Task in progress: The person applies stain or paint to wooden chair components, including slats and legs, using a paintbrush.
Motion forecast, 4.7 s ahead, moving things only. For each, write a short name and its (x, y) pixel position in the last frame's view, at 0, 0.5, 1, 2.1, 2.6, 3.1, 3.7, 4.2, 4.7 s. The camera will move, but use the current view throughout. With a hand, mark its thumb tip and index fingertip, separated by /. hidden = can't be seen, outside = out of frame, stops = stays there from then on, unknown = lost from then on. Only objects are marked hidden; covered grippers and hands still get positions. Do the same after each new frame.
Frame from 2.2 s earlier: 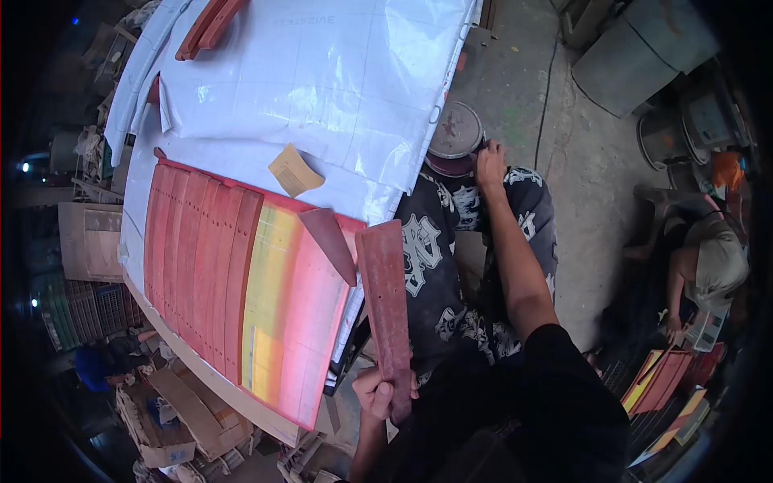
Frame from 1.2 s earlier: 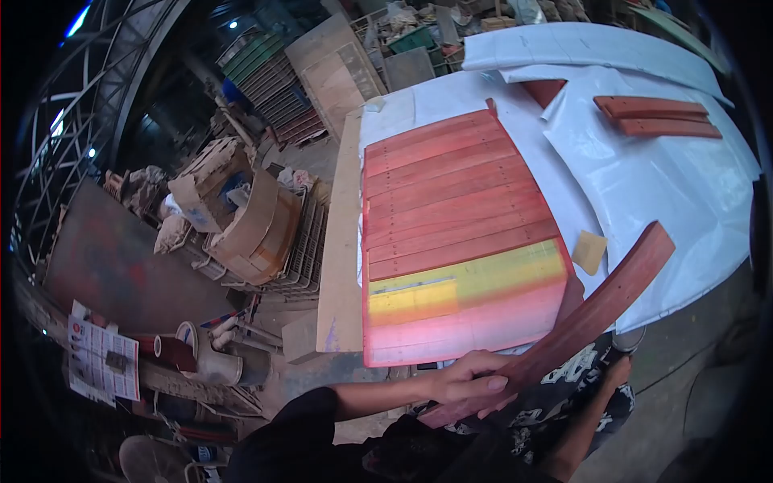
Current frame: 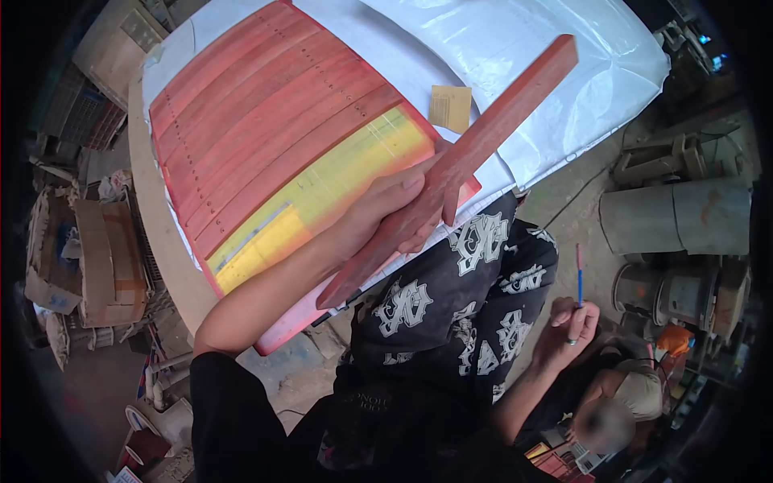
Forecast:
red curved wooden slat: (449, 175) (418, 189) (423, 192) stops
thin blue paintbrush: (580, 275) (517, 234) (503, 232) (509, 237) (501, 238) (497, 239) (493, 243) (493, 243) (485, 250)
left hand: (416, 172)/(463, 176) (406, 176)/(447, 168) (412, 184)/(444, 163) (416, 192)/(443, 168) (417, 193)/(443, 167) (419, 193)/(444, 168) (418, 195)/(441, 170) (422, 196)/(445, 165) (419, 197)/(446, 172)
right hand: (582, 311)/(576, 307) (541, 281)/(537, 280) (531, 275)/(526, 277) (537, 278)/(532, 277) (533, 277)/(530, 277) (530, 278)/(527, 279) (527, 280)/(525, 279) (528, 280)/(525, 280) (521, 282)/(520, 282)

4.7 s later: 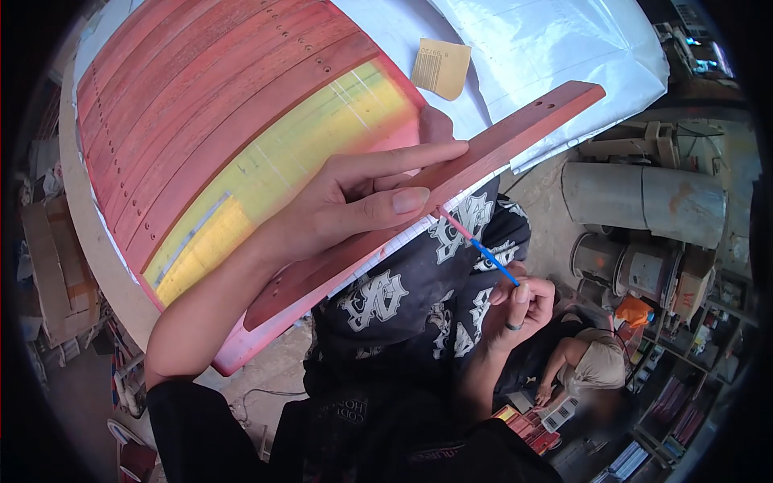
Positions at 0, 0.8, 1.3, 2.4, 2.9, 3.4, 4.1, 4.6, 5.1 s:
red curved wooden slat: (430, 193) (424, 202) (423, 204) (429, 201) (432, 199) (429, 200) (410, 187) (395, 177) (408, 166)
thin blue paintbrush: (479, 248) (467, 254) (458, 258) (492, 241) (502, 234) (473, 250) (458, 265) (486, 249) (546, 239)
left hand: (426, 205)/(450, 158) (431, 205)/(445, 156) (425, 203)/(440, 155) (431, 212)/(445, 159) (424, 209)/(448, 162) (425, 207)/(446, 159) (417, 165)/(452, 154) (390, 136)/(458, 145) (380, 139)/(440, 140)
right hand: (522, 289)/(519, 286) (513, 292)/(512, 288) (507, 295)/(506, 290) (531, 285)/(525, 282) (537, 281)/(528, 281) (519, 287)/(515, 287) (511, 298)/(510, 291) (528, 294)/(523, 288) (559, 286)/(549, 284)

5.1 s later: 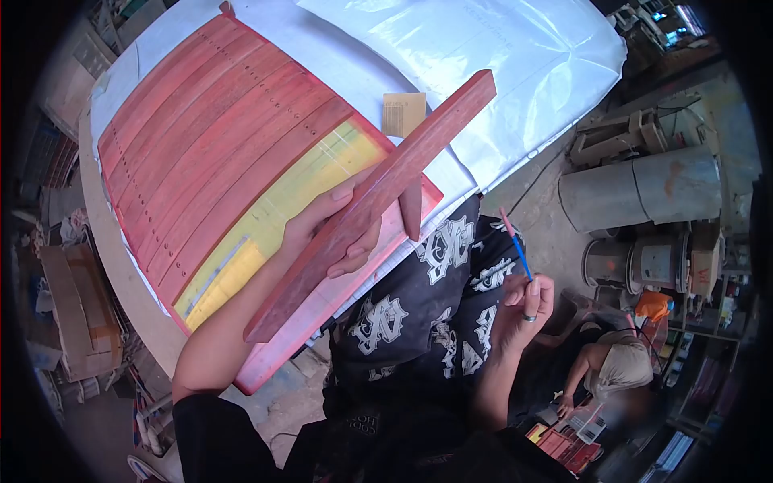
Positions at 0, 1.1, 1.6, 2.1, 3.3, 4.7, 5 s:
red curved wooden slat: (372, 199) (326, 236) (303, 229) (292, 217) (352, 177) (348, 184) (345, 194)
thin blue paintbrush: (517, 244) (540, 239) (532, 243) (526, 245) hidden hidden hidden
left hand: (346, 183)/(398, 176) (330, 181)/(383, 191) (327, 186)/(356, 177) (313, 177)/(341, 177) (336, 194)/(340, 217) (335, 190)/(350, 208) (328, 188)/(342, 205)
right hand: (536, 283)/(528, 284) (540, 288)/(531, 286) (534, 291)/(527, 290) (535, 290)/(525, 291) (501, 209)/(504, 213) (481, 214)/(482, 213) (479, 215)/(480, 215)

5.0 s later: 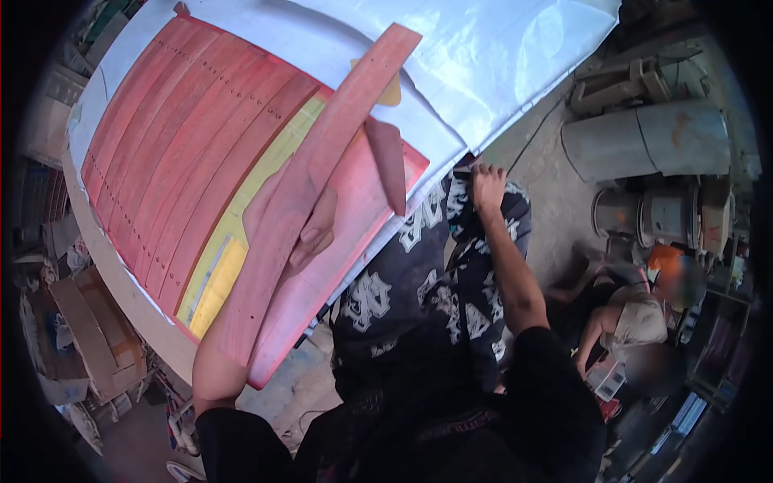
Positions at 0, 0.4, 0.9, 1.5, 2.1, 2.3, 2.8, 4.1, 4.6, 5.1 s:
red curved wooden slat: (302, 184) (305, 176) (315, 156) (309, 150) (304, 170) (307, 184) (323, 197) (284, 173) (249, 163) (261, 156)
folded reddish sandpaper: (388, 162) (388, 162) (388, 162) (388, 162) (388, 162) (388, 162) (397, 161) (447, 206) (356, 210) (339, 194)
left hand: (283, 180)/(299, 196) (283, 183)/(299, 200) (295, 195)/(304, 217) (296, 189)/(291, 227) (266, 168)/(315, 212) (270, 174)/(315, 229) (289, 187)/(355, 162) (274, 162)/(325, 132) (244, 163)/(293, 117) (254, 163)/(300, 119)
right hand: (476, 173)/(477, 172) (475, 172)/(475, 172) (490, 153)/(487, 148) (459, 159)/(458, 161) (496, 198)/(503, 181) (463, 206)/(464, 190) (395, 192)/(408, 212) (438, 220)/(449, 182) (348, 239)/(365, 170) (334, 213)/(352, 162)

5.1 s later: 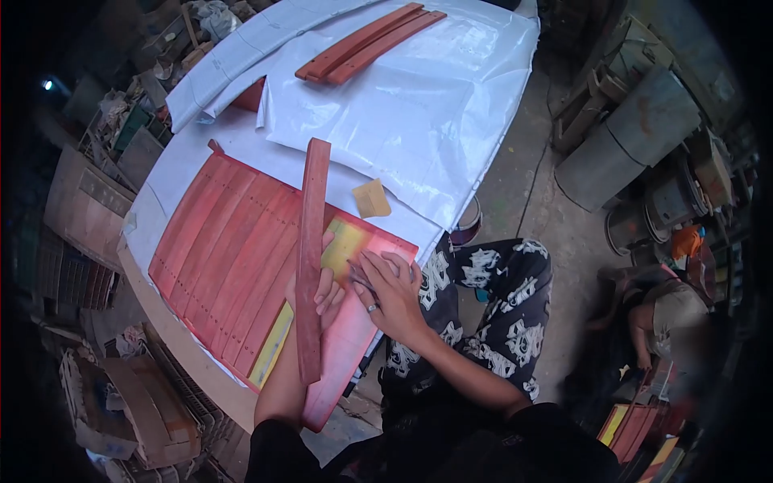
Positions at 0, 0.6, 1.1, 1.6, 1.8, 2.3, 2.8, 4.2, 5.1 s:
red curved wooden slat: (310, 260) (316, 253) (445, 134) (488, 53) (441, 29) (409, 32) (401, 35) (453, 36) (453, 36)
red curved wooden slat: (384, 43) (384, 43) (384, 43) (384, 43) (384, 43) (384, 43) (384, 43) (384, 43) (370, 56)
left hand: (307, 264)/(330, 235) (302, 259)/(315, 223) (397, 152)/(407, 123) (470, 278)/(488, 272) (484, 331)/(497, 323) (457, 318)/(454, 314) (452, 318)/(453, 314) (498, 282)/(505, 265) (312, 92)/(323, 90)
right hand: (362, 290)/(366, 257) (403, 287)/(403, 243) (444, 289)/(422, 287) (484, 148)/(472, 148) (432, 96)/(423, 102) (425, 81)/(416, 89) (452, 99)/(434, 106) (495, 293)/(493, 291) (493, 291)/(492, 289)

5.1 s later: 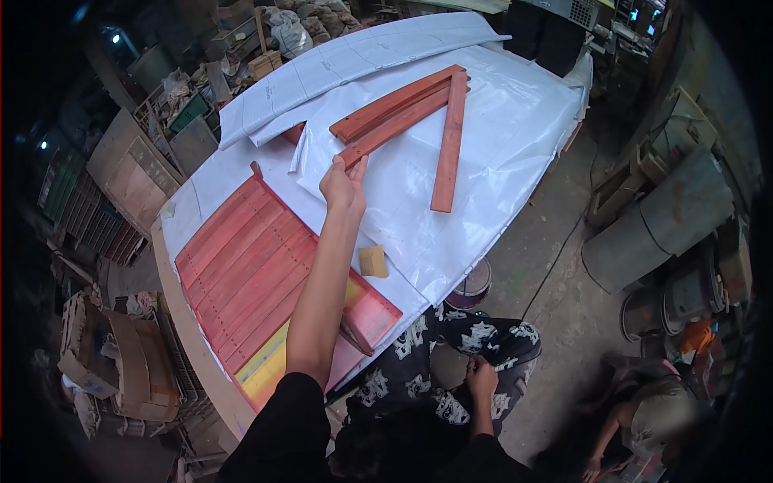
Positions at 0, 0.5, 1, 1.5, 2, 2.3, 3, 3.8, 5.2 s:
red curved wooden slat: (451, 141) (451, 141) (444, 138) (439, 127) stops
red curved wooden slat: (400, 123) (398, 120) (374, 120) (285, 103) (495, 245) (504, 299) (489, 306) (449, 331) (511, 318)
left hand: (336, 156)/(348, 153) (330, 156)/(343, 154) (293, 179)/(308, 173) (205, 200)/(222, 180) (286, 249)/(318, 221) (331, 317)/(336, 249) (323, 308)/(331, 254) (281, 242)/(311, 252) (471, 370)/(487, 358)
right hand: (473, 362)/(474, 360) (445, 228)/(449, 223) (424, 186)/(420, 184) (427, 192)/(420, 189) (513, 263)/(506, 209) (537, 321)/(528, 284) (512, 346)/(519, 309) (422, 371)/(437, 337) (542, 324)/(533, 281)

